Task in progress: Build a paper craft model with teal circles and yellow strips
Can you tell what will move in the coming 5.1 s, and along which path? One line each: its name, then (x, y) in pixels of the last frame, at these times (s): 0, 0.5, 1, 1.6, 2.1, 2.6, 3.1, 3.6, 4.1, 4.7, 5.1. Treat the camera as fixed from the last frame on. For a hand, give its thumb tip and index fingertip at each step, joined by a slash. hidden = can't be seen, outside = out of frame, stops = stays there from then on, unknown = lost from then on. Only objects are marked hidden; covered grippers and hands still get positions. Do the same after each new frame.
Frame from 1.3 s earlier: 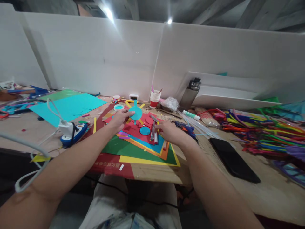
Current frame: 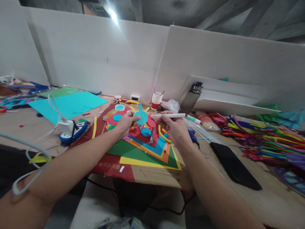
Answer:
teal circle craft with yellow strips: (141, 118) (142, 122) (141, 128) (141, 128) (141, 128) (141, 128) (140, 128) (141, 127) (143, 118) (152, 119) (151, 121)
white marker with red end: (168, 116) (171, 116) (168, 118) (162, 119) (190, 115) (168, 119) (156, 124) (155, 126) (164, 117) (169, 123) (166, 124)
left hand: (142, 117)/(138, 116) (142, 119)/(140, 120) (137, 121)/(132, 120) (157, 129)/(151, 134) (156, 135)/(150, 138) (142, 118)/(138, 121) (138, 128)/(131, 128) (139, 126)/(134, 122) (142, 115)/(137, 116) (151, 120)/(149, 120) (152, 121)/(151, 122)
right hand: (161, 115)/(163, 114) (168, 110)/(167, 115) (164, 111)/(165, 118) (156, 116)/(157, 121) (185, 107)/(182, 115) (164, 114)/(164, 120) (152, 121)/(151, 127) (151, 122)/(149, 129) (160, 113)/(159, 120) (158, 117)/(159, 118) (156, 118)/(157, 119)

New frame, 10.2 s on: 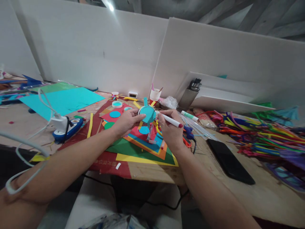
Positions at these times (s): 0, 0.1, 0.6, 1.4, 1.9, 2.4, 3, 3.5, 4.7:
white marker with red end: (170, 120) (170, 120) (170, 120) (167, 120) (167, 121) (165, 122) (163, 123) (167, 121) (163, 122)
left hand: (149, 115)/(148, 114) (149, 114)/(148, 114) (148, 113)/(147, 112) (145, 111)/(144, 112) (145, 110)/(144, 110) (144, 110)/(143, 110) (145, 110)/(143, 110) (150, 114)/(149, 118) (149, 115)/(150, 118)
right hand: (159, 114)/(160, 115) (159, 114)/(160, 114) (159, 114)/(160, 115) (157, 116)/(158, 116) (156, 116)/(157, 117) (154, 117)/(156, 119) (152, 119)/(153, 120) (155, 115)/(156, 116) (152, 118)/(153, 119)

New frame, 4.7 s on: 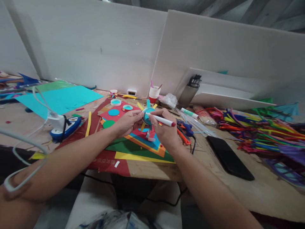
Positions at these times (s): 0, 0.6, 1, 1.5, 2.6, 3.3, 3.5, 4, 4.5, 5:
teal circle craft with yellow strips: (149, 115) (148, 114) (148, 113) (148, 112) (146, 110) (146, 110) (146, 109) (146, 113) stops
white marker with red end: (162, 120) (161, 121) (161, 122) (162, 122) (165, 121) (166, 121) (165, 121) (171, 116) (166, 118) (166, 118)
left hand: (147, 112)/(149, 116) (146, 111)/(146, 115) (145, 111)/(145, 114) (144, 109)/(143, 112) (141, 107)/(144, 109) (142, 106)/(144, 108) (141, 106)/(143, 108) (140, 108)/(139, 111) (143, 108)/(143, 111) (144, 109)/(146, 112)
right hand: (150, 115)/(151, 116) (148, 117)/(150, 119) (149, 118)/(150, 119) (149, 119)/(151, 120) (152, 118)/(154, 120) (153, 117)/(155, 119) (153, 118)/(155, 119) (161, 110)/(161, 111) (155, 113)/(156, 113) (155, 113)/(156, 113)

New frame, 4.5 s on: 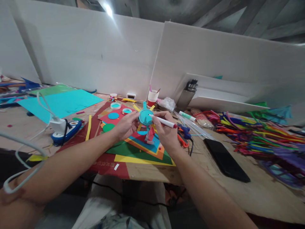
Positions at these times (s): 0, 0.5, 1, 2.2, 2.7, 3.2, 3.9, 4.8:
left hand: (141, 112)/(141, 116) (143, 113)/(145, 116) (144, 114)/(145, 116) (147, 116)/(148, 120) (147, 116)/(149, 119) (145, 116)/(146, 119) stops

